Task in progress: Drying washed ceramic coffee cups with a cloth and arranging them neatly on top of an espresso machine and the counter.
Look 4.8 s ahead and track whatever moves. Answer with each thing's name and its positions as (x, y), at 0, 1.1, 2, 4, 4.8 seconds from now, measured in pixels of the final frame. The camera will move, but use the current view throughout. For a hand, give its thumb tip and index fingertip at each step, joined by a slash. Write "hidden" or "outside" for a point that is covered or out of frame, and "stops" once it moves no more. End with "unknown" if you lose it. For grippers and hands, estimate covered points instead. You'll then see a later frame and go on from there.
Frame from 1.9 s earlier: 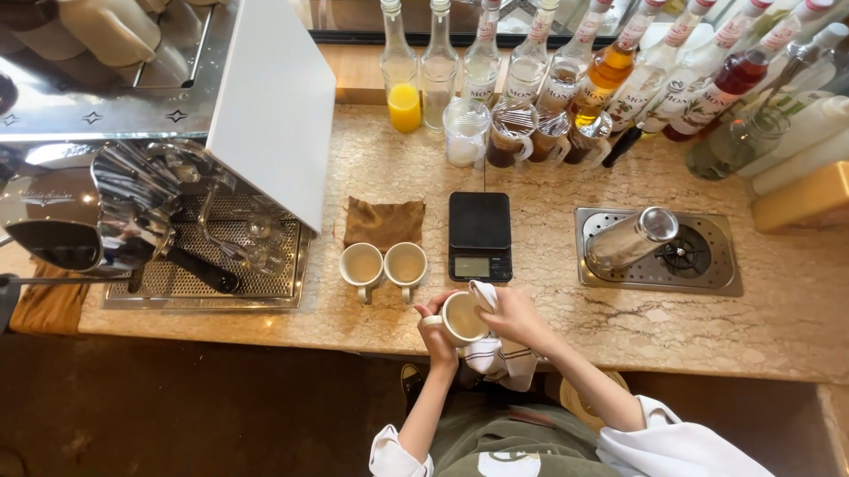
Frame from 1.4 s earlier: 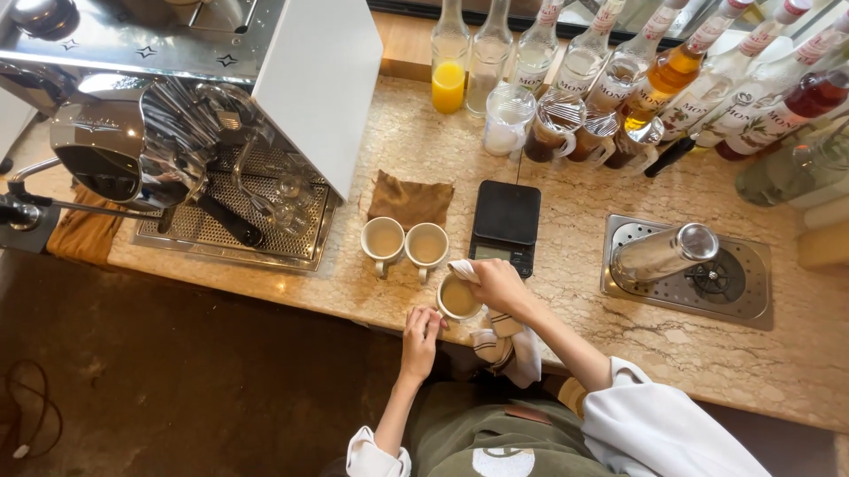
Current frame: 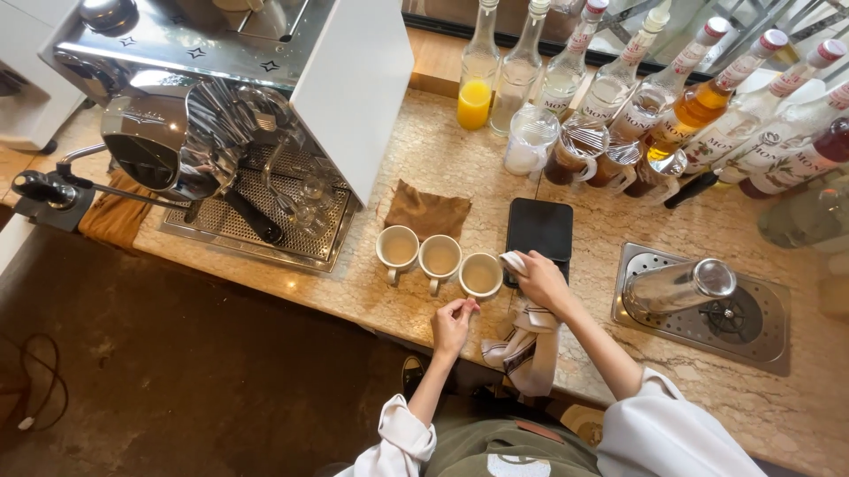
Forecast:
cream ceramic cup: (480, 276) (487, 260) stops
white striped towel: (525, 338) (543, 360) (586, 303) (560, 300) (560, 300)
dark brown cloth: outside outside outside outside (489, 167)
left hand: (475, 297)/(479, 308) (480, 284)/(473, 283) (98, 145)/(127, 151) outside (114, 23)/(134, 10)
right hand: (507, 269)/(508, 260) (537, 314)/(539, 315) (550, 260)/(576, 254) outside (478, 147)/(472, 123)

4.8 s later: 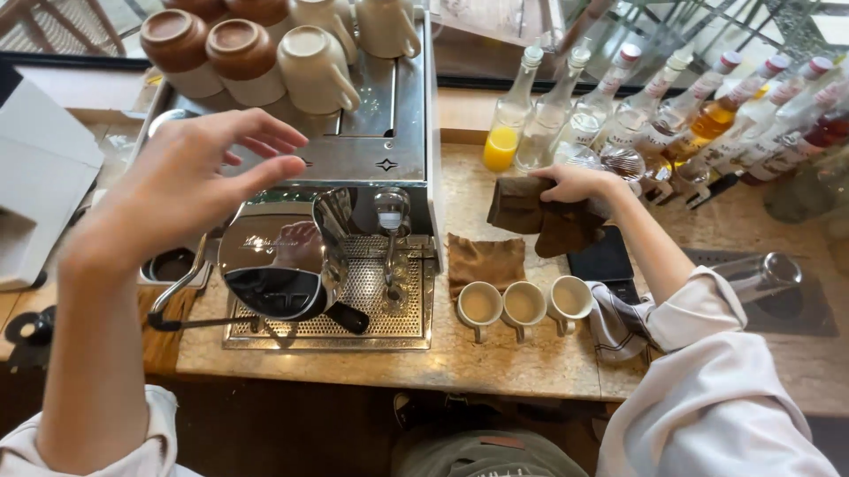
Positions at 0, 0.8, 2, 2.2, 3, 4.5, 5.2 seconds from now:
white striped towel: (618, 322) (618, 322) (618, 322) (618, 322) (618, 322) outside outside
dark brown cloth: (547, 212) (519, 220) (519, 220) (519, 220) (519, 220) (519, 220) hidden
cream ceramic cup: (316, 69) (316, 69) (538, 125) (593, 138) (601, 359) (629, 344) (707, 392)
left hand: (299, 175)/(302, 154) (161, 112)/(155, 93) (119, 79)/(131, 72) unknown
right hand: (545, 198)/(526, 175) (356, 113)/(368, 55) unknown

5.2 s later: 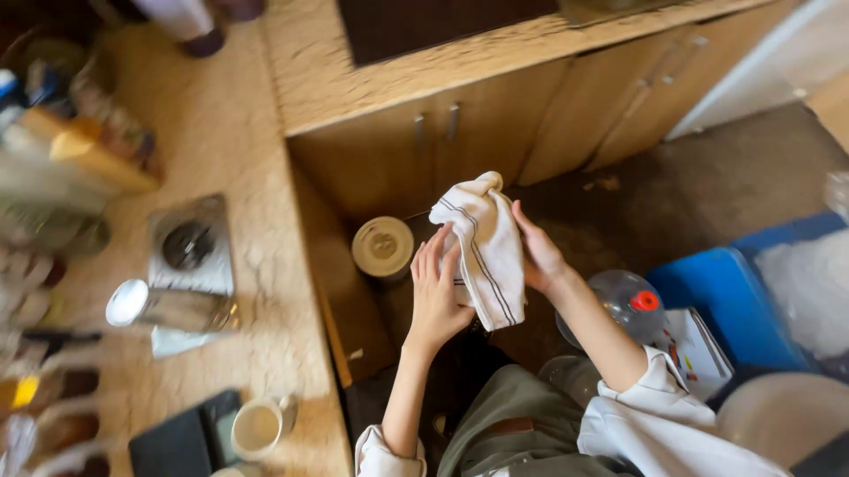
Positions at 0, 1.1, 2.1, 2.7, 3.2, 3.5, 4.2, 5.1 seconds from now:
white striped towel: (483, 249) (695, 88) outside outside outside outside outside outside
left hand: (476, 295)/(469, 243) (747, 77)/(743, 73) outside outside outside outside outside outside
right hand: (511, 193)/(474, 211) (747, 91)/(763, 72) outside outside outside outside outside outside

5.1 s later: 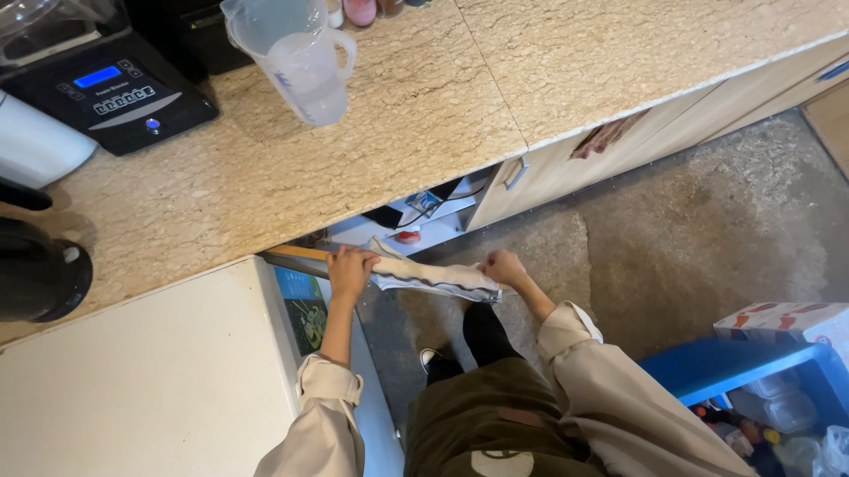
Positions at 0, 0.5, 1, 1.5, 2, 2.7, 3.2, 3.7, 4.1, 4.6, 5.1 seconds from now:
white striped towel: (427, 276) (423, 262) (436, 220) hidden hidden hidden hidden hidden hidden hidden hidden
wooden cabinet door: (378, 273) (384, 266) (438, 228) hidden hidden hidden hidden hidden hidden hidden hidden
left hand: (378, 257)/(377, 257) (433, 268)/(434, 247) (496, 236)/(496, 236) (589, 254)/(556, 254) (634, 424)/(633, 408) outside outside outside outside outside unknown
right hand: (480, 265)/(485, 264) (476, 264)/(474, 248) (518, 229)/(517, 224) (623, 434)/(597, 433) outside outside outside outside unknown

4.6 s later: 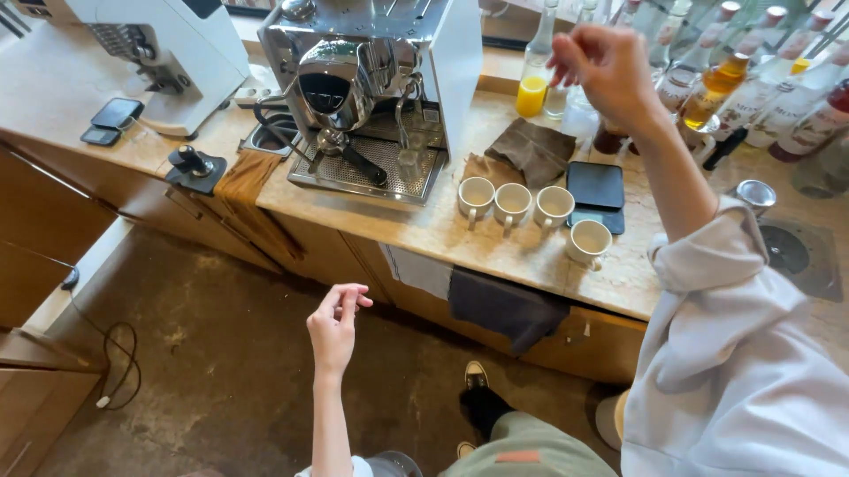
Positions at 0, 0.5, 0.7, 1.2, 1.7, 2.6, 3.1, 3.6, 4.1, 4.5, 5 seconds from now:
cream ceramic cup: hidden outside outside outside (498, 36) (620, 209) (647, 263) (635, 265) (638, 229) stops
left hand: (353, 289)/(366, 294) (296, 191)/(311, 198) (284, 157)/(298, 165) (265, 129)/(280, 139) (319, 127)/(331, 142) (619, 249)/(623, 194) (590, 231)/(593, 192) (523, 174)/(526, 154) (479, 150)/(485, 139) (471, 160)/(478, 153) (453, 163)/(460, 156)
right hand: (553, 42)/(553, 61) outside outside outside unknown

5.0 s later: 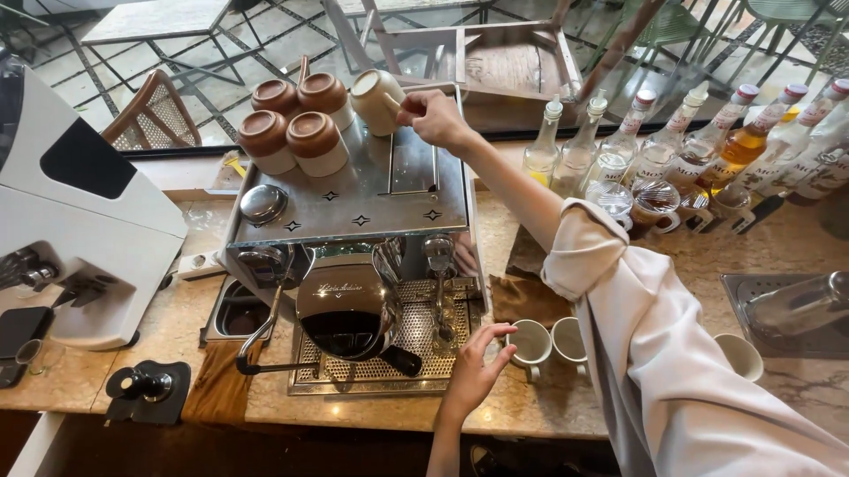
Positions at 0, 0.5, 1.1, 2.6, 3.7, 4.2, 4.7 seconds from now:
cream ceramic cup: (378, 102) (596, 126) (758, 367) (807, 381) hidden hidden hidden
brown and white ceramic cup: (267, 140) (267, 140) (267, 140) (267, 140) (285, 145) (274, 135) (421, 158)
brown and white ceramic cup: (316, 143) (316, 143) (316, 143) (316, 143) (327, 148) (355, 118) hidden
left hand: (515, 349)/(516, 331) (551, 336)/(557, 326) (736, 372)/(717, 355) (518, 355)/(508, 327) (306, 162)/(270, 132) (287, 138)/(257, 129) (455, 168)/(410, 127)
right hand: (400, 117)/(397, 120) (633, 152)/(630, 153) outside (826, 363)/outside (312, 175)/(334, 123) (338, 142)/(372, 93) unknown

